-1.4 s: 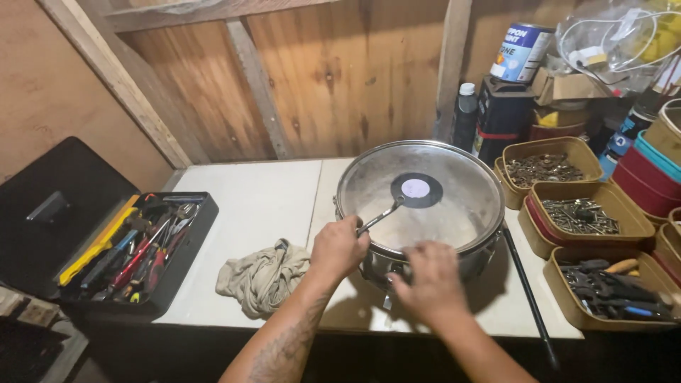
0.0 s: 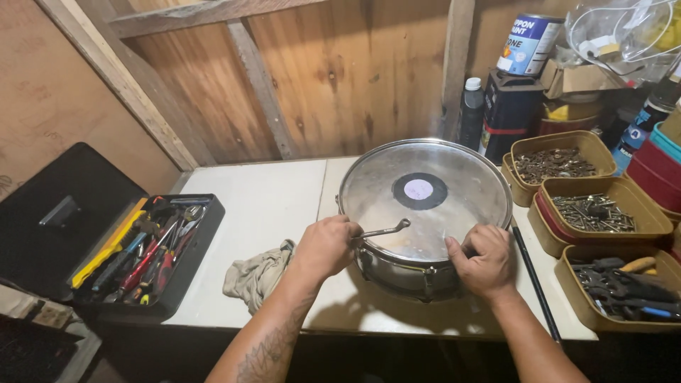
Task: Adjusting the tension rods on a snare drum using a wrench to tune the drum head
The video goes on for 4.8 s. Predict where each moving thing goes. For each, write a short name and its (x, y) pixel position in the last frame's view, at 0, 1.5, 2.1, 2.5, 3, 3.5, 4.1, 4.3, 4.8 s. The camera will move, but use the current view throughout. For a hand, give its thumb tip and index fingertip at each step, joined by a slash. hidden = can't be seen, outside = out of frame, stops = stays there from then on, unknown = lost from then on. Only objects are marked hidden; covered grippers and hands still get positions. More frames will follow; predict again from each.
metal offset ring wrench: (375, 233) (354, 169) (348, 183) (334, 179) (328, 242) (389, 231) (306, 221) (308, 245) (301, 205)
left hand: (351, 245)/(358, 239) (359, 206)/(354, 208) (355, 212)/(356, 201) (346, 216)/(337, 206) (314, 261)/(321, 227) (423, 250)/(419, 253) (291, 201)/(284, 212) (281, 246)/(288, 245) (314, 210)/(317, 206)
right hand: (447, 237)/(467, 258) (451, 236)/(471, 258) (454, 274)/(479, 258) (439, 279)/(466, 256) (427, 271)/(460, 252) (429, 268)/(459, 251) (426, 268)/(458, 250) (427, 269)/(458, 250) (420, 269)/(446, 250)

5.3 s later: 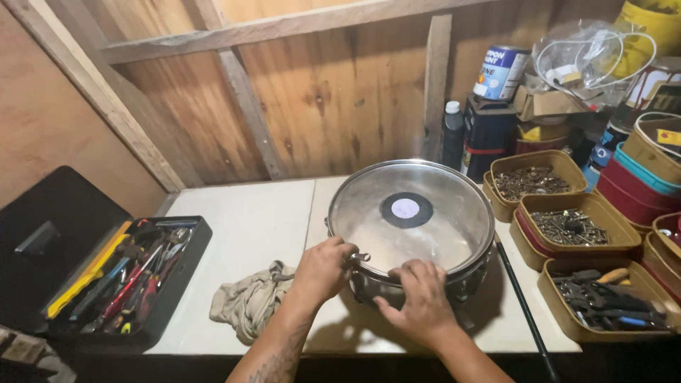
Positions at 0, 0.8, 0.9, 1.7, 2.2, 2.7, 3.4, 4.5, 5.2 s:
metal offset ring wrench: (353, 257) (341, 269) (346, 273) (343, 220) (372, 218) (354, 224) (315, 241) (388, 286) (301, 258)
snare drum: (410, 231) (417, 243) stops
left hand: (353, 265)/(356, 257) (337, 275)/(351, 266) (341, 274)/(352, 269) (355, 183)/(365, 207) (390, 183)/(388, 195) (349, 172)/(357, 190) (280, 219)/(291, 224) (433, 296)/(427, 289) (273, 251)/(277, 249)
right hand: (378, 300)/(394, 273) (457, 268)/(481, 287) (457, 268)/(480, 287) (424, 266)/(438, 255) (423, 265)/(438, 256) (418, 303)/(439, 278) (417, 311)/(460, 296) (435, 312)/(459, 299) (417, 315)/(456, 295)

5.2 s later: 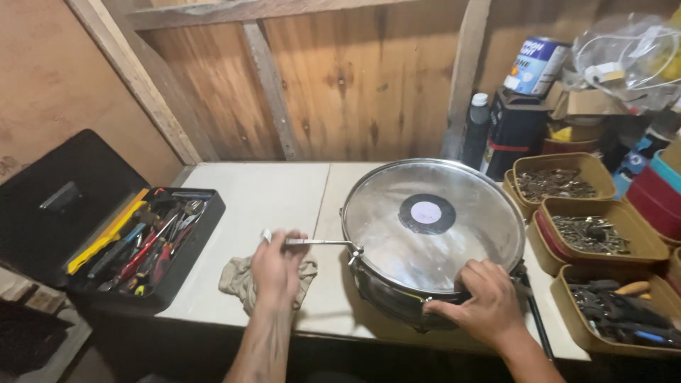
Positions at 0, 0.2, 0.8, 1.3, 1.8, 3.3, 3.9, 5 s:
metal offset ring wrench: (311, 242) (310, 284) (385, 221) (319, 225) (300, 232) (370, 244) (361, 258) (367, 253)
left hand: (284, 232)/(287, 231) (296, 294)/(298, 292) (402, 208)/(400, 208) (293, 205)/(303, 211) (285, 222)/(302, 225) (382, 256)/(387, 249) (352, 266)/(366, 263) (369, 265)/(359, 256)
right hand: (423, 309)/(466, 293) (423, 310)/(467, 295) (424, 308)/(467, 292) (424, 308)/(465, 293) (383, 310)/(404, 282) (475, 245)/(496, 272) stops

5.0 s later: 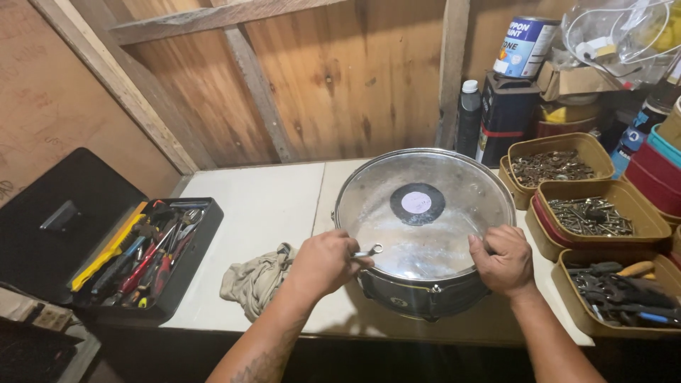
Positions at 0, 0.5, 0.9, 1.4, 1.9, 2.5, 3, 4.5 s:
metal offset ring wrench: (362, 253) (344, 216) (376, 208) (365, 211) (333, 225) (362, 315) (372, 200) (300, 243)
left hand: (364, 265)/(353, 257) (346, 188)/(361, 208) (391, 178)/(396, 188) (371, 162)/(389, 180) (310, 192)/(327, 200) (366, 315)/(369, 300) (391, 201)/(394, 195) (311, 243)/(308, 238)
right hand: (470, 236)/(492, 263) (473, 234)/(493, 262) (474, 233)/(494, 262) (475, 233)/(492, 261) (453, 281)/(493, 261) (453, 289)/(494, 269) (451, 287)/(493, 267) (407, 300)/(413, 283)

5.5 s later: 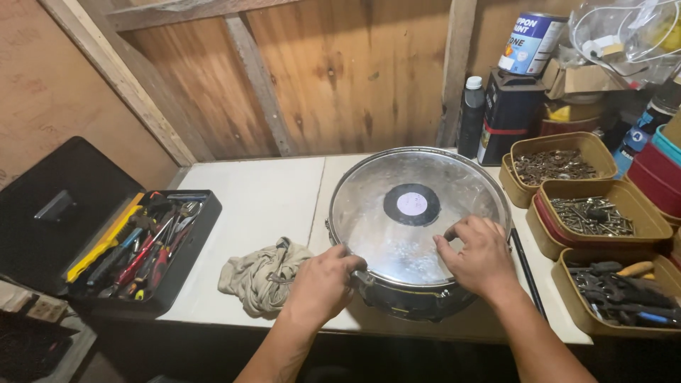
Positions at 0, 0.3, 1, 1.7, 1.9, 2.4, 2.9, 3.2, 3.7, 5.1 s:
metal offset ring wrench: (354, 274) (361, 266) (387, 228) (391, 205) (387, 204) (327, 234) (324, 309) (391, 316) (332, 229) (308, 268)
left hand: (349, 283)/(364, 269) (365, 265)/(353, 270) (428, 183)/(420, 202) (417, 184)/(415, 191) (405, 181)/(402, 186) (315, 205)/(313, 205) (303, 316)/(313, 318) (396, 323)/(400, 312) (339, 204)/(339, 214) (283, 262)/(294, 263)
right hand: (436, 240)/(447, 242) (436, 241)/(447, 242) (438, 241)/(449, 239) (437, 243)/(448, 239) (437, 242)/(448, 239) (431, 296)/(467, 270) (425, 291)/(463, 276) (427, 291)/(462, 275) (428, 292)/(465, 278) (428, 294)/(464, 281)

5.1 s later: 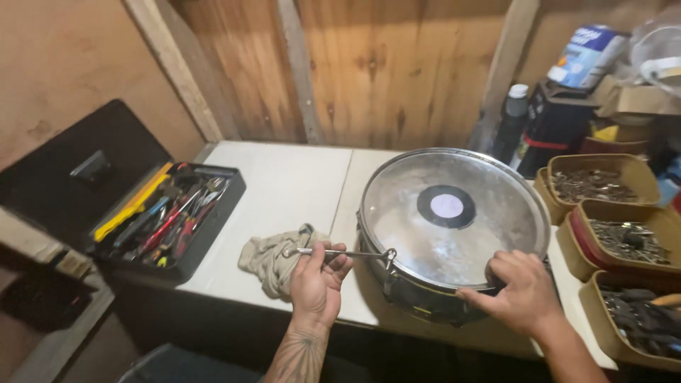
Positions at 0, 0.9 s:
metal offset ring wrench: (343, 253) (356, 303)
left hand: (319, 244)/(329, 246) (352, 277)/(356, 279)
right hand: (460, 294)/(499, 286) (431, 307)/(441, 299)

